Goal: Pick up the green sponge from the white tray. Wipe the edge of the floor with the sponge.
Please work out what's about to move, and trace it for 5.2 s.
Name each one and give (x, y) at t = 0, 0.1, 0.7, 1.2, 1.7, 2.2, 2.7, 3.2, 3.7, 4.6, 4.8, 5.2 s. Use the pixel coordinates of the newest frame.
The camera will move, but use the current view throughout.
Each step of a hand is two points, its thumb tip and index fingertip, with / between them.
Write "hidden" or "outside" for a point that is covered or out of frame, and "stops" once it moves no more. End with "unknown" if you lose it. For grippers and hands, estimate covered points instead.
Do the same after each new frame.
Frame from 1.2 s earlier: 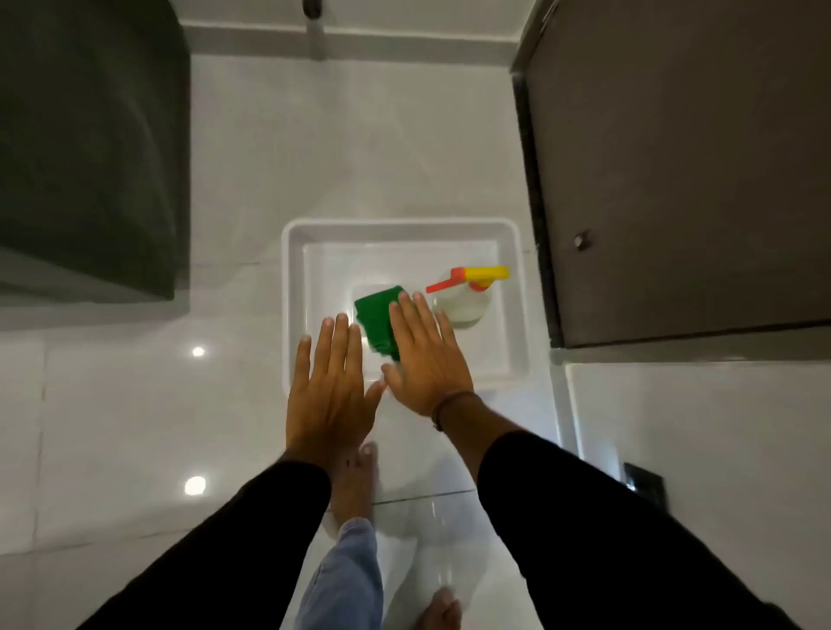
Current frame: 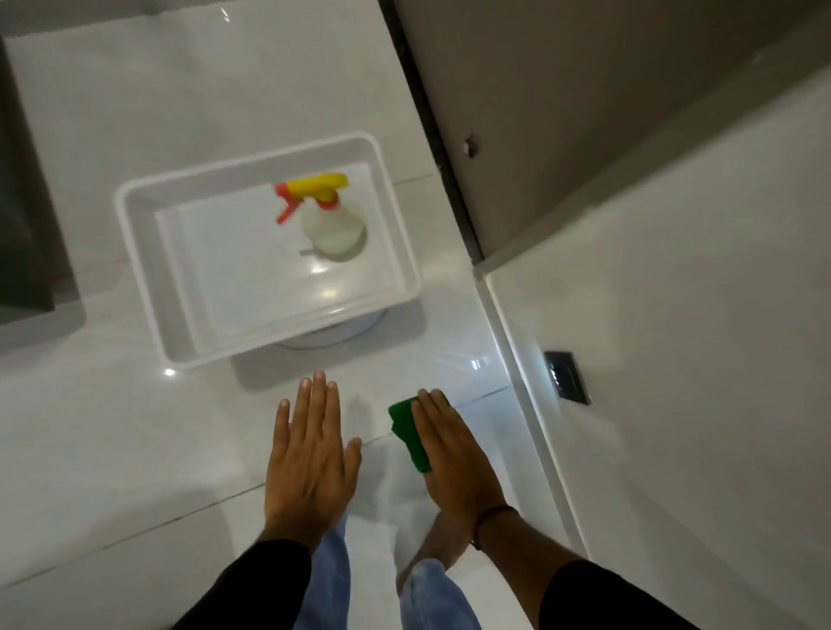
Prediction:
green sponge: (418, 430) (438, 441) (464, 339) (469, 330) (473, 329) (501, 403) (512, 434) (475, 333) (497, 388) (488, 363) (467, 308) (499, 392)
left hand: (348, 431)/(321, 386) (382, 438)/(356, 394) (434, 365)/(423, 334) (428, 363)/(422, 333) stops
right hand: (416, 466)/(418, 402) (438, 478)/(441, 416) (475, 348)/(468, 321) (448, 336)/(459, 313) (464, 336)/(468, 310) (487, 405)/(497, 383) (494, 433)/(505, 410) (473, 339)/(471, 311) (481, 386)/(485, 361) (477, 365)/(476, 343) (458, 314)/(461, 290) (492, 402)/(493, 373)

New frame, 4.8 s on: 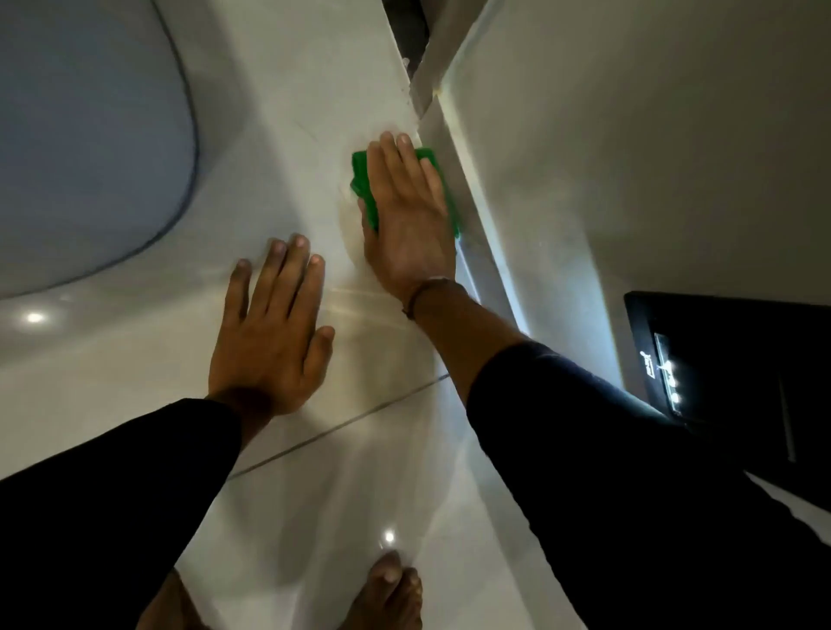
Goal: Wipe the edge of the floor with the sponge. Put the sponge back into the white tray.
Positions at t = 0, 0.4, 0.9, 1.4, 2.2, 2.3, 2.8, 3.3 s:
green sponge: (404, 192) (475, 377) (456, 317) (450, 302) (501, 443) (521, 502) (513, 514) hidden
left hand: (320, 321)/(303, 255) (319, 324)/(302, 254) (319, 324)/(302, 254) (318, 324)/(301, 254) (318, 323)/(303, 255) (318, 324)/(303, 255) (299, 412)/(266, 326) unknown
right hand: (385, 207)/(388, 147) (461, 398)/(463, 334) (453, 349)/(445, 279) (446, 326)/(436, 259) (485, 456)/(490, 407) (507, 517)/(515, 469) (528, 561)/(522, 484) unknown

